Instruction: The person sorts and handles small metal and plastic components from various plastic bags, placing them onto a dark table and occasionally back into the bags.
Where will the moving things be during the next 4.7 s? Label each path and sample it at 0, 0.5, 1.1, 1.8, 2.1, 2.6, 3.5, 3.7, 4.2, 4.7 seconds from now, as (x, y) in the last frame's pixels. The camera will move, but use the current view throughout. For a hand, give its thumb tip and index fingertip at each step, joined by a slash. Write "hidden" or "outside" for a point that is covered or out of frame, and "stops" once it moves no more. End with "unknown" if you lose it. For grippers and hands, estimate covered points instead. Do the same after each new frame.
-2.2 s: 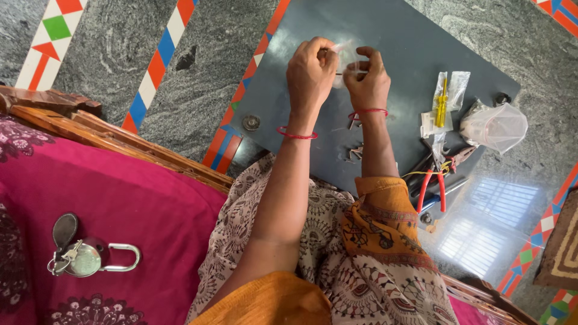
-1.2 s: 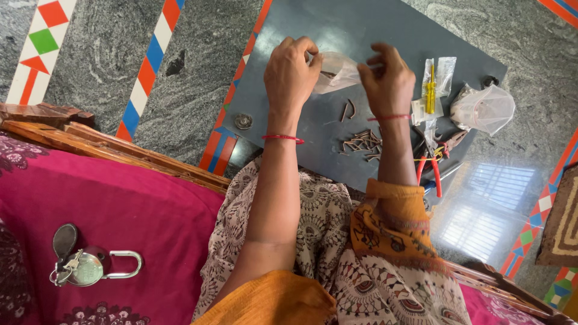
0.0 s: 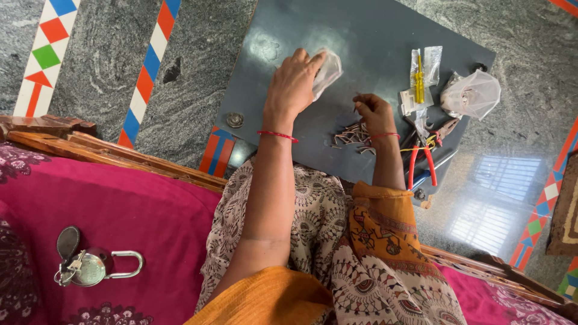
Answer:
left hand: (305, 86)/(323, 53) (340, 50)/(333, 21) (355, 113)/(353, 107) (338, 86)/(339, 80) (321, 82)/(321, 87) (320, 83)/(322, 86) (336, 96)/(343, 102) (342, 85)/(344, 91) (350, 88)/(352, 87) (345, 89)/(358, 92)
right hand: (358, 104)/(355, 100) (418, 116)/(411, 121) (371, 122)/(374, 121) (393, 91)/(387, 90) (362, 75)/(365, 62) (325, 69)/(323, 70) (369, 137)/(370, 130) (366, 139)/(369, 132) (377, 125)/(380, 122) (382, 121)/(385, 116)

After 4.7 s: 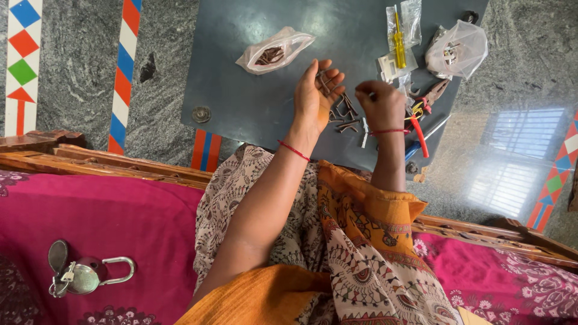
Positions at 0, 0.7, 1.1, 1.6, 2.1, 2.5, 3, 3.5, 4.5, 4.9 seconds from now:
bunch of rusty nails: (343, 111) (322, 84) (322, 83) (332, 85) (321, 80) (321, 78) (324, 78) (320, 80) (315, 77) (315, 77)
left hand: (313, 62)/(328, 64) (311, 61)/(326, 60) (311, 61)/(325, 61) (324, 65)/(341, 69) (311, 60)/(326, 62) (309, 59)/(325, 60) (312, 59)/(330, 61) (310, 59)/(328, 62) (302, 55)/(319, 57) (301, 56)/(319, 57)
right hand: (358, 91)/(360, 86) (349, 110)/(357, 107) (351, 107)/(358, 107) (340, 91)/(339, 90) (346, 103)/(345, 95) (343, 103)/(345, 97) (343, 96)/(345, 88) (355, 94)/(358, 93) (333, 107)/(330, 96) (335, 108)/(337, 103)

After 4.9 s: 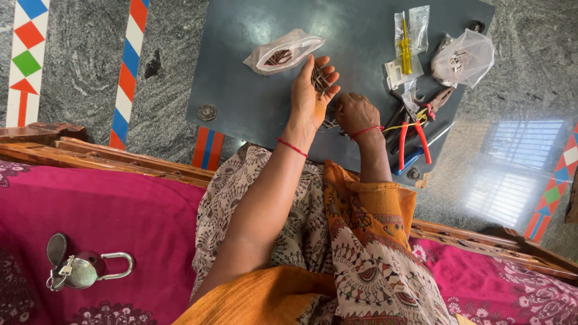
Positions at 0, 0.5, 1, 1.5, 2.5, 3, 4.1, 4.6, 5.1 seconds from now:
bunch of rusty nails: (320, 80) (320, 81) (323, 82) (318, 78) (322, 82) (334, 90) (326, 84) stops
left hand: (308, 58)/(325, 60) (309, 59)/(325, 62) (313, 59)/(329, 63) (306, 55)/(324, 59) (310, 58)/(327, 62) (327, 67)/(340, 74) (316, 59)/(331, 65) (323, 62)/(339, 68) (316, 58)/(332, 63)
right hand: (338, 111)/(340, 106) (349, 107)/(351, 102) (352, 91)/(357, 86) (321, 117)/(326, 112) (355, 96)/(357, 92) (362, 89)/(366, 84) (352, 136)/(361, 135) (356, 93)/(360, 87) (336, 120)/(338, 120)

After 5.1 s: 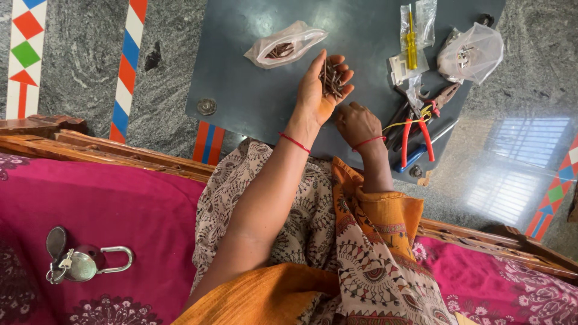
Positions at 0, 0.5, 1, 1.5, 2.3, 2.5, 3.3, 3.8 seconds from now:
clear zip bag of rusty nails: (284, 46) (284, 46) (284, 46) (284, 46) (283, 57) (291, 59) (330, 86) (330, 86)
bunch of rusty nails: (331, 79) (327, 78) (334, 87) (299, 70) (291, 65) (287, 60) hidden hidden
left hand: (322, 52)/(338, 59) (315, 52)/(333, 57) (330, 61)/(344, 67) (295, 48)/(310, 47) (274, 47)/(286, 42) (270, 42)/(285, 39) (280, 40)/(295, 29) (311, 46)/(322, 39)
right hand: (340, 117)/(342, 116) (335, 123)/(342, 120) (351, 88)/(357, 78) (316, 41)/(303, 32) (313, 60)/(299, 44) (313, 61)/(301, 44) (402, 112)/(405, 105) (373, 135)/(376, 130)

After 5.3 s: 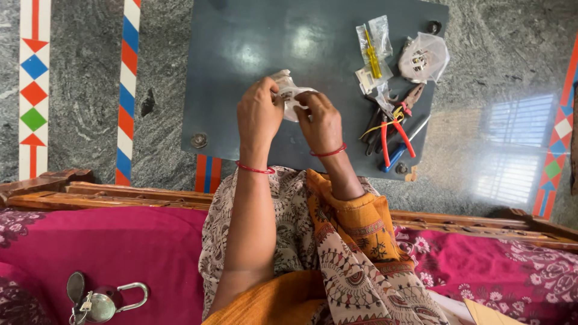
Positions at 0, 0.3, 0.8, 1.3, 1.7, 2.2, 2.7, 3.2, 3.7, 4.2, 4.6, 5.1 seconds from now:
clear zip bag of rusty nails: (289, 96) (289, 92) (296, 115) (286, 107) (286, 107) (286, 107) (286, 107) (272, 103) (279, 114) (327, 110) (348, 117) (353, 114)
small white plastic strip: (301, 105) (385, 98) hidden hidden hidden hidden hidden hidden hidden hidden hidden hidden
left hand: (276, 95)/(274, 90) (267, 83)/(266, 80) (277, 85)/(276, 77) outside (241, 303)/(243, 288) (299, 207)/(297, 187) (335, 97)/(337, 97) (328, 86)/(334, 85) (347, 76)/(353, 76) (313, 89)/(316, 85) (326, 99)/(320, 87) (325, 100)/(325, 96)
right hand: (296, 108)/(297, 98) (381, 96)/(386, 93) (383, 106)/(389, 103) (339, 150)/(339, 146) (332, 164)/(333, 159) (315, 171)/(316, 161) (338, 104)/(341, 99) (323, 110)/(326, 109) (308, 119)/(312, 119) (352, 95)/(353, 96) (380, 101)/(380, 100) (391, 98)/(387, 98)

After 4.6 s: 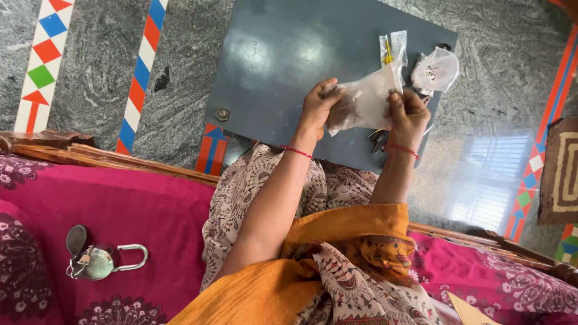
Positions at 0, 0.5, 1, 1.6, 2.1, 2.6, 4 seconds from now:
clear zip bag of rusty nails: (363, 101) (368, 100) (363, 105) (354, 106) (324, 112) (322, 108) (357, 133)
left hand: (341, 88)/(335, 78) (340, 88)/(339, 86) (347, 99)/(345, 90) (338, 95)/(337, 89) (306, 101)/(309, 96) (313, 94)/(316, 89) (340, 160)/(332, 131)
right hand: (393, 92)/(392, 93) (401, 93)/(397, 93) (360, 97)/(363, 93) (357, 99)/(363, 92) (338, 102)/(345, 96) (337, 97)/(343, 91) (425, 168)/(451, 139)

